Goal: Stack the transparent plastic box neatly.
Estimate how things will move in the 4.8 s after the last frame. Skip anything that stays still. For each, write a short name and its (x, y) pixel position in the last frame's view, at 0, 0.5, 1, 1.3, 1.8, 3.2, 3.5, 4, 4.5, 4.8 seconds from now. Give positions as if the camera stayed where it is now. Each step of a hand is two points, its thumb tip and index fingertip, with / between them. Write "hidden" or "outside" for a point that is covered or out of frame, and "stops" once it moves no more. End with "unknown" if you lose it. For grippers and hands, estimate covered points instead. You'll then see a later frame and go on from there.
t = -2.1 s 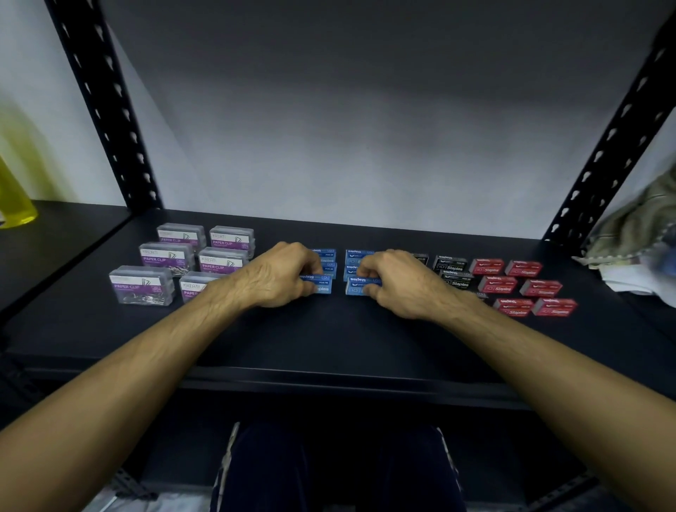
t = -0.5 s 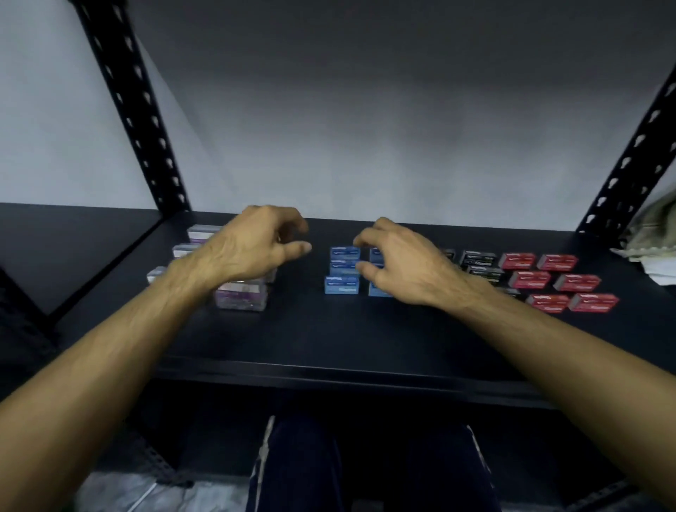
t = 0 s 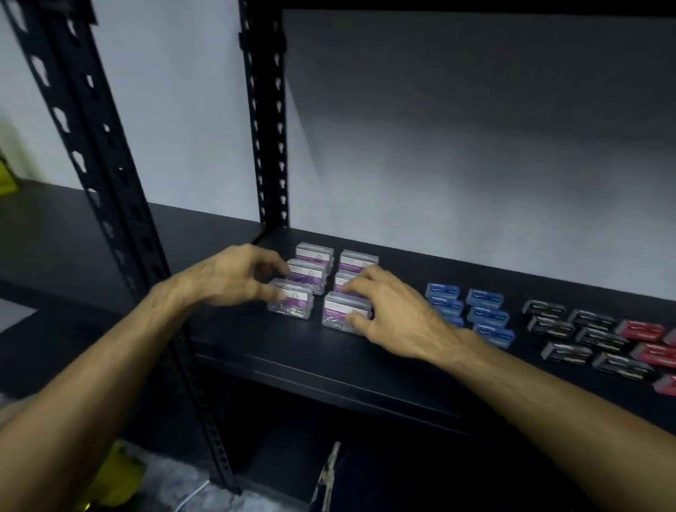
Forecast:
transparent paper clip box: (290, 299) (290, 301) (301, 302) (303, 300) (304, 299) (313, 296) stops
transparent paper clip box: (306, 274) (306, 274) (306, 274) (306, 274) (306, 274) (318, 277) stops
transparent paper clip box: (344, 282) (344, 282) (344, 282) (344, 282) (344, 282) (356, 284) (356, 283) (357, 284) stops
left hand: (287, 296)/(291, 276) (292, 302)/(303, 286) (303, 302)/(313, 288) (303, 299)/(313, 285) (307, 251)/(309, 250) (311, 308)/(327, 280) (313, 307)/(330, 279) (314, 307)/(331, 277) (322, 231)/(322, 227) (325, 243)/(331, 251)
right hand: (344, 312)/(341, 283) (349, 312)/(340, 289) (349, 308)/(340, 286) (349, 306)/(341, 283) (362, 258)/(354, 253) (349, 311)/(344, 267) (350, 311)/(345, 267) (351, 311)/(346, 266) (361, 238)/(359, 230) (355, 251)/(348, 246)

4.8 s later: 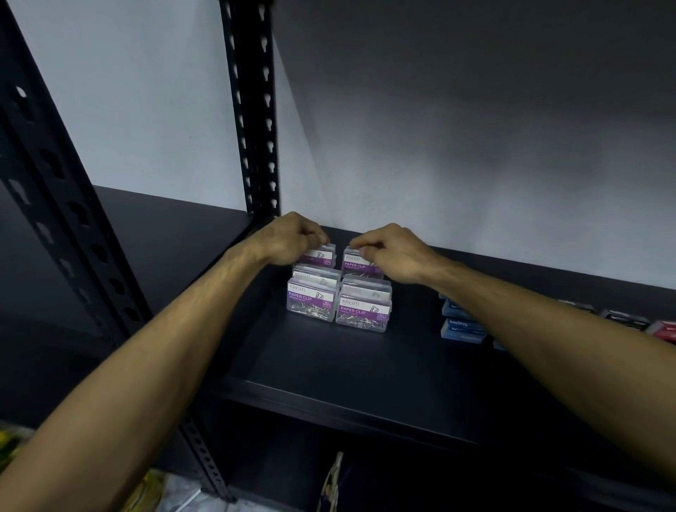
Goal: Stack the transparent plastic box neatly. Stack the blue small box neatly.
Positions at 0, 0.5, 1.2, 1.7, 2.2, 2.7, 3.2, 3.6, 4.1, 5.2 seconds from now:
transparent paper clip box: (312, 300) (312, 300) (315, 300) (317, 299) (321, 300) stops
transparent paper clip box: (316, 277) (316, 277) (321, 274) (323, 274) (329, 274) (331, 274) (333, 274) (334, 274) (334, 273) (327, 274)
transparent paper clip box: (317, 255) (326, 265) (327, 263) (329, 264) (334, 265) (337, 264) (337, 266) (338, 265) (339, 264) (332, 262)
transparent paper clip box: (361, 263) (364, 271) (363, 272) (363, 271) (362, 270) (363, 269) (363, 271) (362, 271) (363, 270) (383, 270)
left hand: (323, 237)/(330, 246) (331, 251)/(340, 258) (310, 318)/(330, 244) (314, 316)/(334, 258) (311, 320)/(340, 262) (316, 317)/(343, 259) (318, 315)/(344, 260) (317, 317)/(343, 262) (319, 316)/(345, 260) (478, 319)/(480, 294)
right hand: (359, 247)/(350, 240) (366, 262)/(354, 255) (358, 329)/(350, 257) (360, 324)/(348, 257) (361, 324)/(351, 254) (361, 322)/(350, 256) (361, 322)/(350, 256) (362, 321)/(347, 258) (364, 322)/(348, 257) (513, 323)/(509, 307)

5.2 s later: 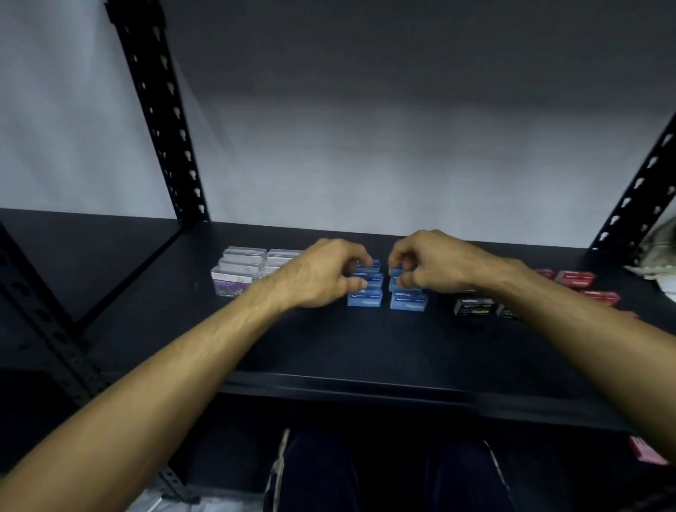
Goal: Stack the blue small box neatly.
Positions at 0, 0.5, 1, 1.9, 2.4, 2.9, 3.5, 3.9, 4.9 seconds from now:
blue staple box: (409, 302) (405, 302) (387, 302) stops
blue staple box: (371, 282) (371, 282) (371, 282) (367, 281) (360, 284) stops
left hand: (365, 283)/(369, 264) (368, 297)/(372, 292) (362, 297)/(364, 290) (375, 268)/(377, 266) (367, 279)/(371, 275) (374, 274)/(372, 280) (357, 301)/(367, 287) stops
right hand: (394, 283)/(390, 270) (409, 304)/(404, 298) (391, 300)/(384, 295) (414, 270)/(405, 270) (397, 276)/(386, 275) (379, 283)/(380, 283) (385, 306)/(382, 290) stops

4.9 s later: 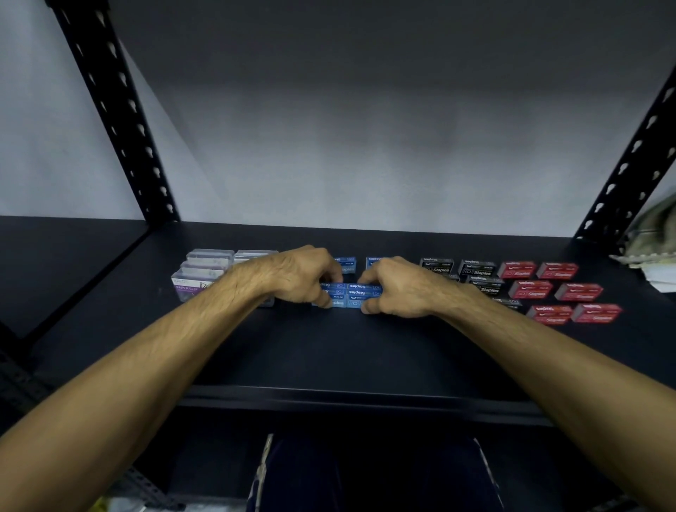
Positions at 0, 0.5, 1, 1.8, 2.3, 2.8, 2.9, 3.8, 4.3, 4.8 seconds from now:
blue staple box: (344, 265) (344, 265) (338, 266) (332, 277) stops
blue staple box: (374, 262) (374, 262) (377, 263) (362, 277) stops
left hand: (334, 303)/(340, 288) (342, 250)/(345, 247) (343, 261)/(346, 262) (338, 275)/(341, 276) (343, 286)/(343, 277) (331, 304)/(342, 284) stops
right hand: (358, 307)/(357, 294) (388, 248)/(379, 240) (382, 259)/(368, 255) (365, 270)/(347, 276) (357, 309)/(353, 274) (362, 308)/(350, 282) (361, 307)/(351, 284) (360, 304)/(352, 286) stops

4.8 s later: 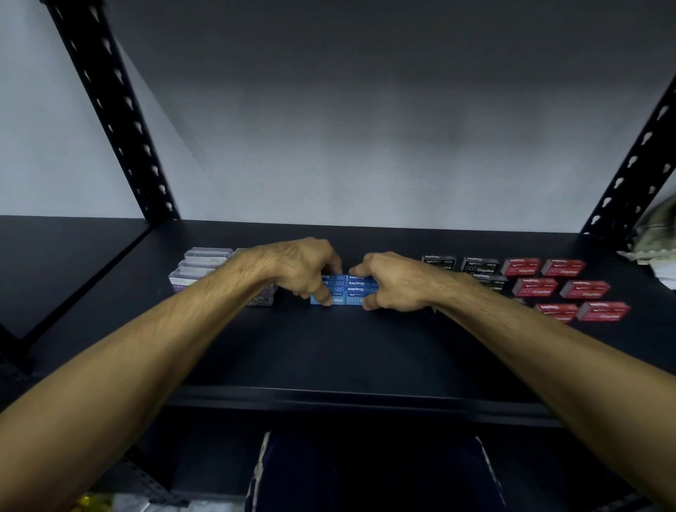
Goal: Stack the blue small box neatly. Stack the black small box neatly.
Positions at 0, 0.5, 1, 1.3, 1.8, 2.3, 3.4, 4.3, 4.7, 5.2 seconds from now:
blue staple box: (335, 285) (321, 287) (321, 287) (321, 287) hidden hidden hidden hidden hidden hidden
black staple box: (446, 305) (446, 305) (446, 305) (450, 302) (429, 299) (431, 300) stops
black staple box: hidden hidden (504, 306) (500, 305) (481, 304) (466, 303) (468, 303) (468, 303) (468, 303) (462, 302)
black staple box: hidden hidden (451, 280) (451, 280) (451, 280) (451, 280) (444, 279) (435, 286) stops
black staple box: (492, 282) (492, 282) (492, 282) (492, 282) (492, 282) hidden (487, 282) (468, 288) stops
left hand: (331, 301)/(337, 282) (350, 290)/(345, 242) (445, 283)/(445, 277) (466, 304)/(462, 293) (436, 299)/(437, 289) (438, 303)/(441, 293) (446, 275)/(447, 271) (434, 282)/(436, 282) (453, 272)/(443, 275) (441, 303)/(439, 293)
right hand: (359, 303)/(352, 288) (365, 293)/(357, 245) (484, 274)/(467, 258) (501, 303)/(489, 285) (483, 299)/(474, 293) (468, 298)/(456, 285) (490, 272)/(471, 267) (465, 281)/(445, 275) (466, 285)/(443, 273) (463, 307)/(443, 287)

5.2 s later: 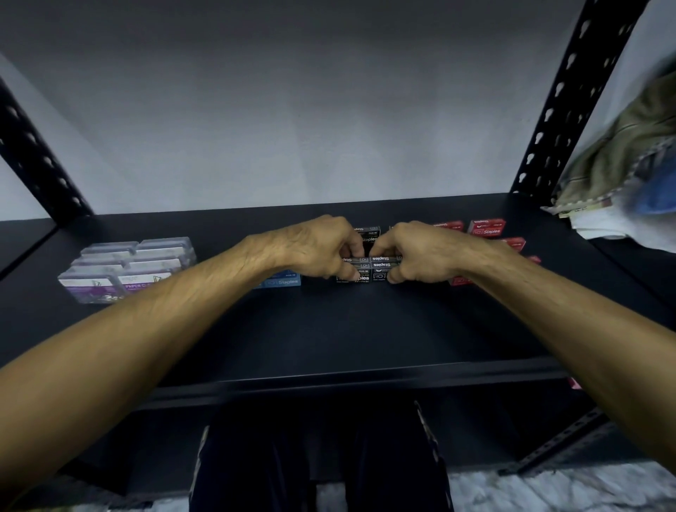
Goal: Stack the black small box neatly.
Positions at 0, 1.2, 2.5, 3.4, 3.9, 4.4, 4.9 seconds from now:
black staple box: (367, 233) (367, 233) (354, 245) (352, 253) stops
black staple box: hidden hidden (389, 239) (379, 247) (382, 250) stops
left hand: (360, 276)/(360, 266) (370, 247)/(355, 244) (359, 236)/(359, 241) (367, 251)/(361, 249) (359, 279)/(360, 257) stops
right hand: (384, 278)/(365, 259) (379, 268)/(375, 250) (398, 232)/(377, 236) (373, 262)/(361, 246) (381, 280)/(367, 260) (381, 281)/(367, 264) (381, 280)/(369, 267)

